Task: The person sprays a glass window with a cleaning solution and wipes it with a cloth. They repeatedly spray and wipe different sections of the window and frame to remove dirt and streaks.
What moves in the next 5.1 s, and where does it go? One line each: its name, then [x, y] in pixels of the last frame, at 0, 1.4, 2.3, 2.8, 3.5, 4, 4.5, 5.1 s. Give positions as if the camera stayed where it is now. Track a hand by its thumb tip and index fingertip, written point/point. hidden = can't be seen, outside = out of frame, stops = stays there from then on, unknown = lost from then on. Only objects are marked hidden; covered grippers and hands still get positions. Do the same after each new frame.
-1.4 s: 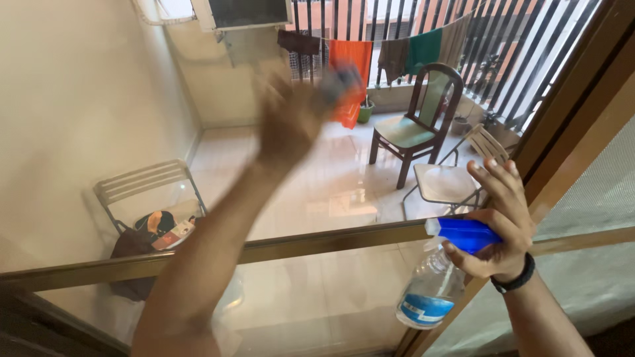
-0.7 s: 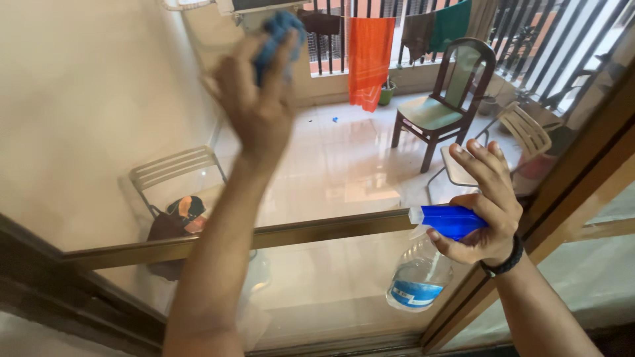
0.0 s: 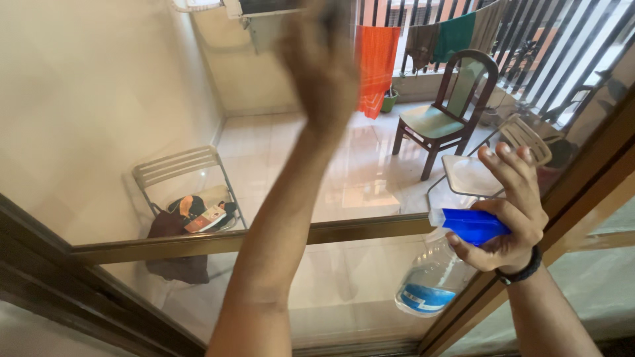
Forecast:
clear spray bottle with blue trigger head: [440, 263] [435, 257] [331, 274] [262, 256] [256, 255] [231, 256] [205, 259] [186, 280]
crumpled blue cloth: [332, 18] [409, 188] [206, 221] [74, 75] [92, 27] outside [27, 129] [156, 230]
left hand: [341, 28]/outside [409, 200]/[424, 191] [222, 222]/[206, 209] [109, 104]/[75, 81] [131, 67]/[91, 27] outside [60, 151]/[27, 121] [156, 239]/[154, 231]
right hand: [456, 226]/[473, 204] [444, 219]/[460, 208] [331, 241]/[342, 222] [268, 223]/[283, 201] [265, 221]/[279, 200] [237, 223]/[254, 198] [208, 228]/[225, 203] [194, 253]/[208, 234]

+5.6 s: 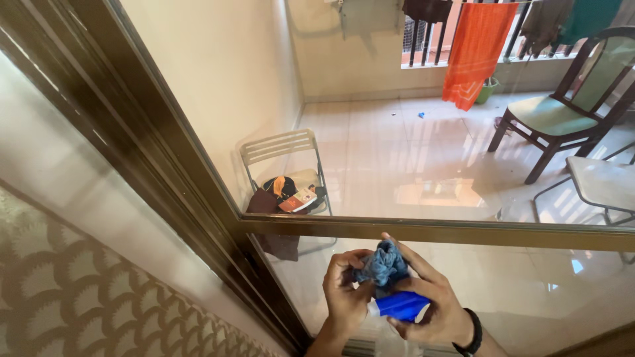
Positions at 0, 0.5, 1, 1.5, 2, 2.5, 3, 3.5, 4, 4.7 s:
clear spray bottle with blue trigger head: [397, 329] [400, 283] [357, 299] [298, 267] [265, 233] [299, 267] [303, 270] [297, 264] [274, 266] [275, 274]
crumpled blue cloth: [383, 265] [410, 230] [430, 212] [368, 164] [352, 97] [355, 114] [384, 71] [303, 64] [256, 71] [276, 205]
left hand: [374, 277]/[362, 263] [414, 302]/[384, 249] [334, 278]/[327, 221] [278, 255]/[303, 208] [256, 250]/[286, 202] [309, 287]/[309, 232] [316, 292]/[317, 232] [310, 283]/[309, 226] [284, 272]/[280, 224] [281, 277]/[286, 231]
right hand: [392, 316]/[389, 292] [401, 265]/[414, 239] [431, 214]/[450, 190] [377, 166]/[373, 155] [362, 98]/[353, 85] [368, 115]/[360, 107] [393, 59]/[396, 45] [302, 83]/[289, 50] [270, 83]/[250, 77] [297, 222]/[281, 213]

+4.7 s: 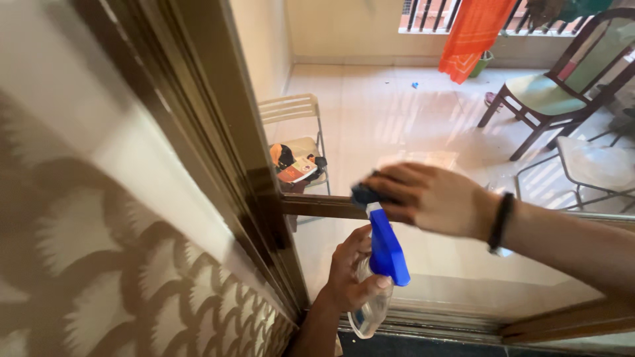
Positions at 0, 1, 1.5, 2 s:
clear spray bottle with blue trigger head: [377, 275] [478, 282] [485, 259] [482, 305]
dark plaid cloth: hidden hidden [458, 170] [550, 141]
left hand: [390, 279]/[383, 223] [499, 293]/[486, 231] [496, 275]/[478, 214] [493, 340]/[491, 260]
right hand: [399, 213]/[379, 201] [608, 260]/[584, 239] [498, 197]/[500, 184] [562, 182]/[584, 120]

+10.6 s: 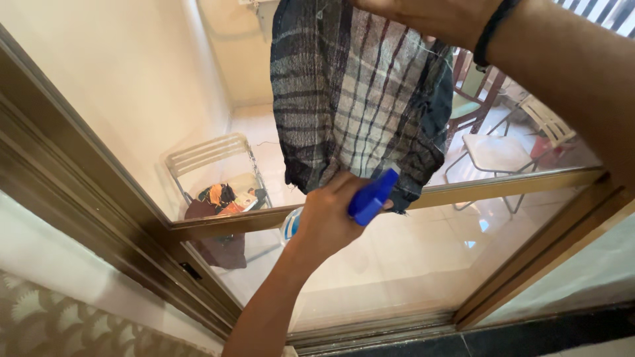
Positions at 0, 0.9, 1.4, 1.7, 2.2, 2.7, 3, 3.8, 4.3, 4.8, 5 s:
clear spray bottle with blue trigger head: [347, 206] [352, 208] [346, 209] [348, 210] [349, 210] [347, 211] [354, 219] [312, 243] [318, 226] [305, 219] [287, 217]
dark plaid cloth: [359, 104] [369, 112] [360, 137] [360, 136] [360, 134] [364, 141] stops
left hand: [383, 205]/[370, 187] [376, 202]/[370, 186] [373, 203]/[360, 192] [375, 206]/[364, 193] [379, 210]/[365, 195] [377, 207]/[361, 195] [381, 213]/[367, 201] [364, 245]/[359, 231] [340, 223]/[337, 210] [325, 200]/[311, 193] [317, 193]/[305, 196]

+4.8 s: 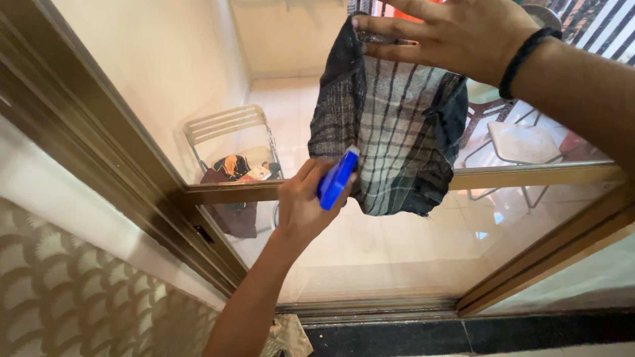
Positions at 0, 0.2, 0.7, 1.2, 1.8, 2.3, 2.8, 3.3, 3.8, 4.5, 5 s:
clear spray bottle with blue trigger head: [323, 192] [306, 189] [330, 207] [324, 213] [322, 220] [332, 189] [330, 202] [290, 194] [206, 205] [153, 136] [230, 157]
dark plaid cloth: [389, 121] [388, 120] [386, 117] [385, 117] [389, 120] [385, 118] [377, 126] [361, 128] [307, 99] [299, 162] [296, 144]
left hand: [346, 175]/[331, 166] [338, 166]/[325, 169] [352, 189]/[339, 186] [344, 201]/[334, 194] [342, 209]/[334, 200] [356, 175]/[344, 169] [348, 188]/[338, 188] [333, 183]/[314, 166] [245, 205]/[231, 179] [191, 113]/[182, 88] [230, 91]/[221, 75]
right hand: [424, 43]/[368, 48] [425, 40]/[368, 48] [422, 39]/[365, 44] [423, 28]/[368, 41] [431, 30]/[382, 43] [423, 32]/[374, 43] [414, 53]/[380, 46] [381, 17]/[370, 27] outside [410, 79]/[401, 75] [328, 96]/[319, 93]

